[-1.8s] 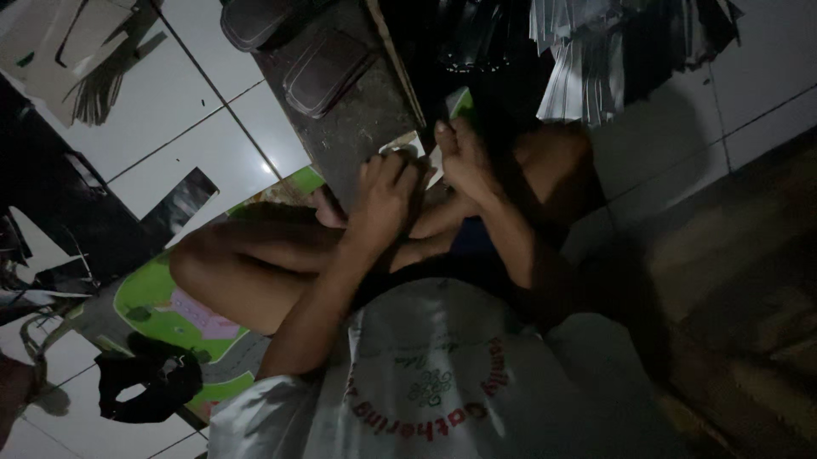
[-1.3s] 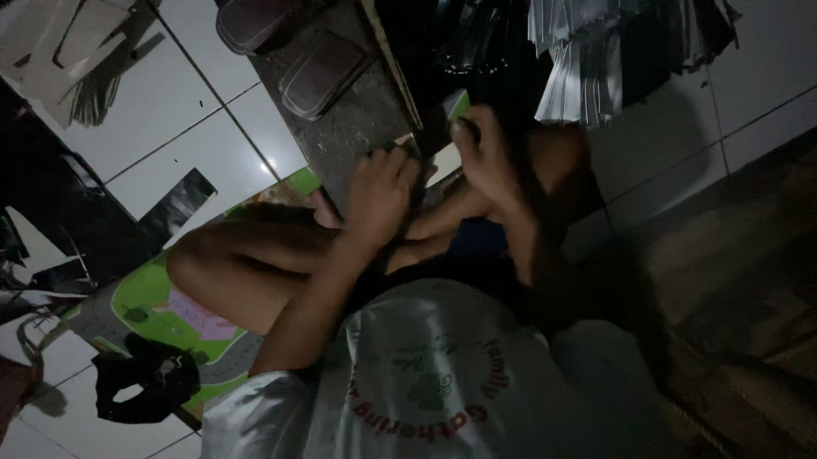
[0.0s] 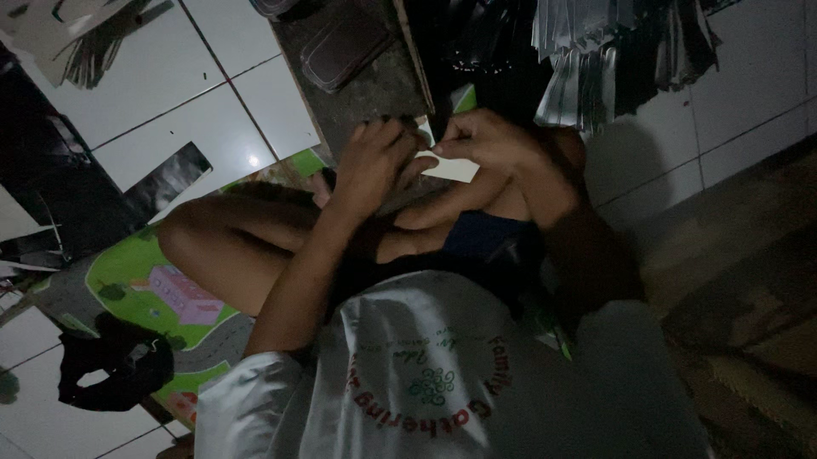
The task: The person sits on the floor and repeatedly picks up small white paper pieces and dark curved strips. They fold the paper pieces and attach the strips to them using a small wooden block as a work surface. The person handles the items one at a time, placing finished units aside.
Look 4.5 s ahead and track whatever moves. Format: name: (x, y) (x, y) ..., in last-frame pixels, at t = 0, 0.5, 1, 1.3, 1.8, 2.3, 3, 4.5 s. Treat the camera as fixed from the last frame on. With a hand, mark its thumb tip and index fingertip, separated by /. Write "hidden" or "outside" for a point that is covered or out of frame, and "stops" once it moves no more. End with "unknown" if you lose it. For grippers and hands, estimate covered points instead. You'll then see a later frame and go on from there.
dark curved piece with white strip: (448, 167) (451, 170) (451, 172) (449, 175) (449, 175) (448, 176) (445, 179) (433, 180)

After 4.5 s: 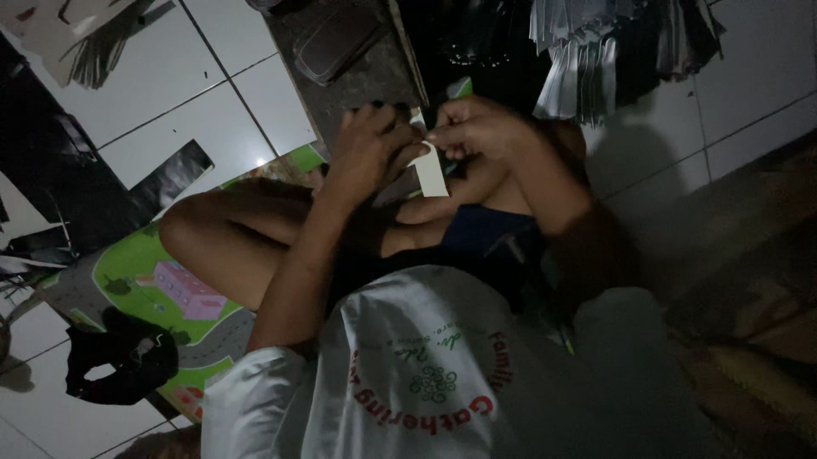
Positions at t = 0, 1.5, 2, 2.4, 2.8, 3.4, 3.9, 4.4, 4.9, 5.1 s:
dark curved piece with white strip: (430, 172) (422, 177) (417, 176) (418, 178) (420, 171) (425, 160) (426, 159) (427, 156) stops
left hand: (425, 153)/(418, 139) (425, 154)/(415, 138) (423, 155)/(416, 138) (422, 157)/(415, 147) (426, 159)/(414, 144) (420, 160)/(416, 146) (429, 177)/(411, 154) (426, 173)/(415, 153) (430, 160)/(414, 142) (431, 164)/(417, 151)

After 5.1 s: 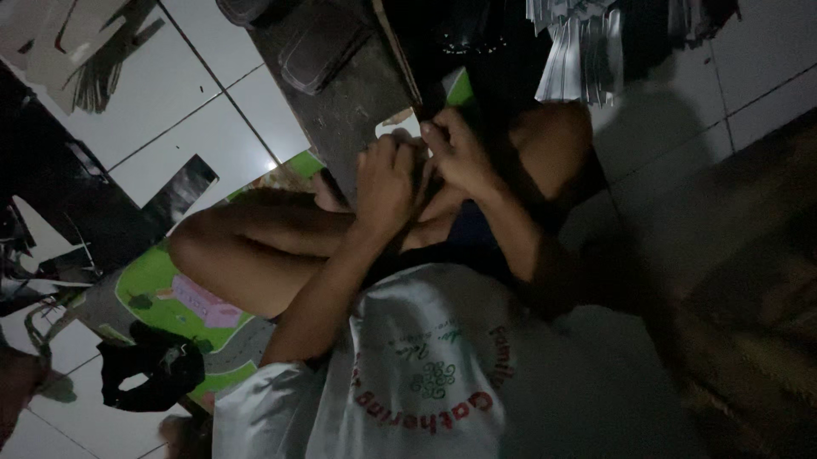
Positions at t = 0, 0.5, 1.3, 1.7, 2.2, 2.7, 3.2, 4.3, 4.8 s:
dark curved piece with white strip: (425, 150) (429, 150) (432, 146) (402, 149) (405, 146) (407, 141) (408, 136) (414, 117) (427, 89)
small hammer: hidden hidden hidden (516, 219) (520, 210) (434, 149) (431, 133) (525, 231) (525, 223)
left hand: (429, 163)/(413, 151) (433, 168)/(417, 158) (426, 169)/(419, 139) (407, 170)/(399, 150) (408, 174)/(407, 156) (407, 171)/(409, 151) (404, 173)/(408, 152) (408, 137)/(401, 116) (428, 99)/(430, 77)
right hand: (424, 126)/(427, 129) (436, 116)/(438, 127) (449, 109)/(441, 119) (507, 200)/(524, 183) (505, 221)/(521, 209) (439, 156)/(452, 146) (429, 151)/(444, 145) (522, 244)/(530, 221) (514, 246)/(526, 223)

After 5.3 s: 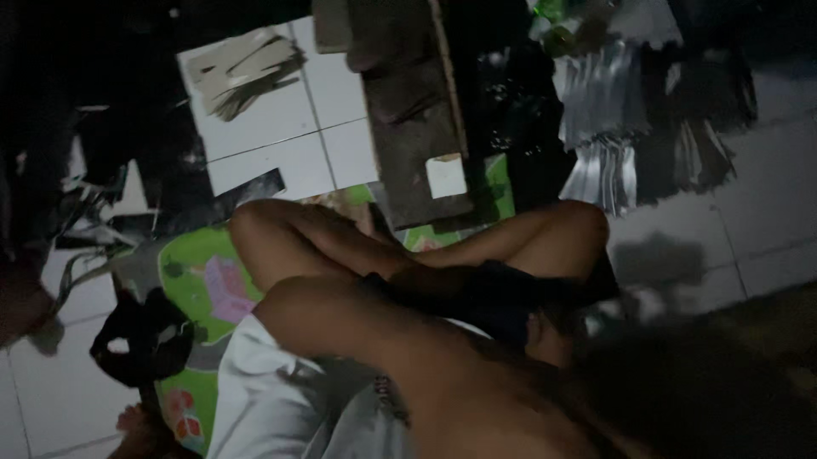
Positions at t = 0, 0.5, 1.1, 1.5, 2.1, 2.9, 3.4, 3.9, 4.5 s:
dark curved piece with white strip: hidden hidden hidden hidden (357, 50) outside outside hidden hidden
small hammer: hidden hidden (502, 268) (483, 261) (524, 171) hidden hidden hidden hidden
dark curved piece with white strip: hidden hidden hidden hidden hidden (418, 72) (448, 114) (456, 142) (460, 149)
left hand: outside outside/(549, 422) outside outside (360, 103)/(357, 67) (402, 84)/(413, 57) (419, 122)/(428, 106) (448, 153)/(451, 133) (440, 172)/(455, 158)
right hand: (518, 321)/(530, 300) (528, 321)/(539, 300) (502, 296)/(512, 270) (485, 280)/(488, 245) (525, 200)/(527, 197) (459, 157)/(474, 118) (501, 161)/(507, 137) (470, 150)/(464, 134) (475, 171)/(469, 143)

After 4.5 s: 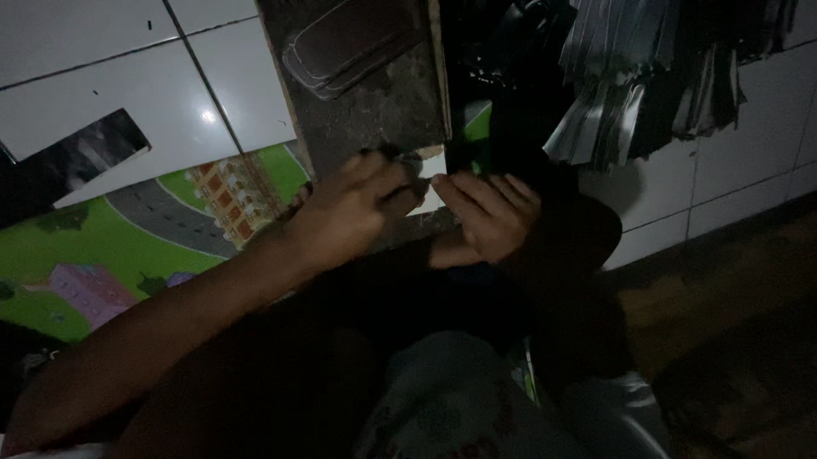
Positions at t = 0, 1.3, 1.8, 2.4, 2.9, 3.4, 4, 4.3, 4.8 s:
dark curved piece with white strip: (421, 181) (442, 187) (453, 184) (452, 203) (454, 205) (455, 207) stops
left hand: (391, 212)/(414, 195) (417, 197)/(429, 185) (430, 190)/(436, 179) (432, 198)/(432, 171) (432, 203)/(432, 166) (435, 200)/(429, 169) (435, 196)/(429, 169) stops
right hand: (442, 215)/(436, 178) (465, 136)/(449, 150) (470, 150)/(477, 134) (446, 185)/(451, 181) stops

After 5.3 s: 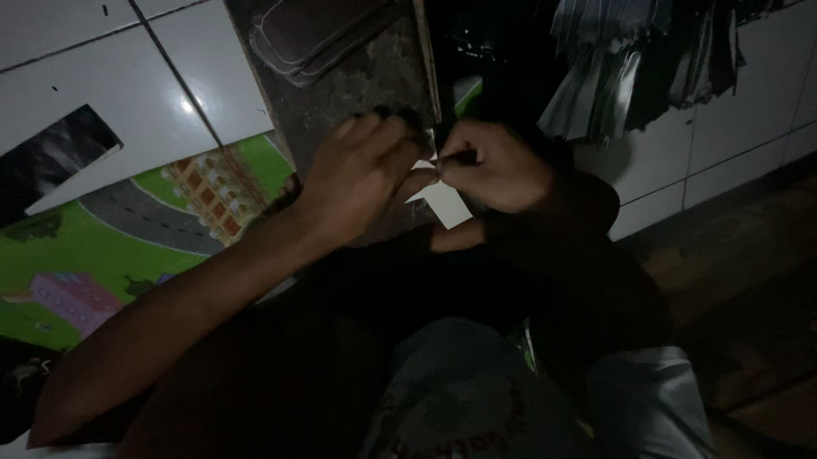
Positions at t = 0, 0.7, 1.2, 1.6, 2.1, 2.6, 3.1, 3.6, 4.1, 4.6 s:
dark curved piece with white strip: (446, 203) (443, 205) (440, 205) (440, 206) (439, 206) (438, 206) (429, 211) (425, 211) (421, 212) (416, 210)

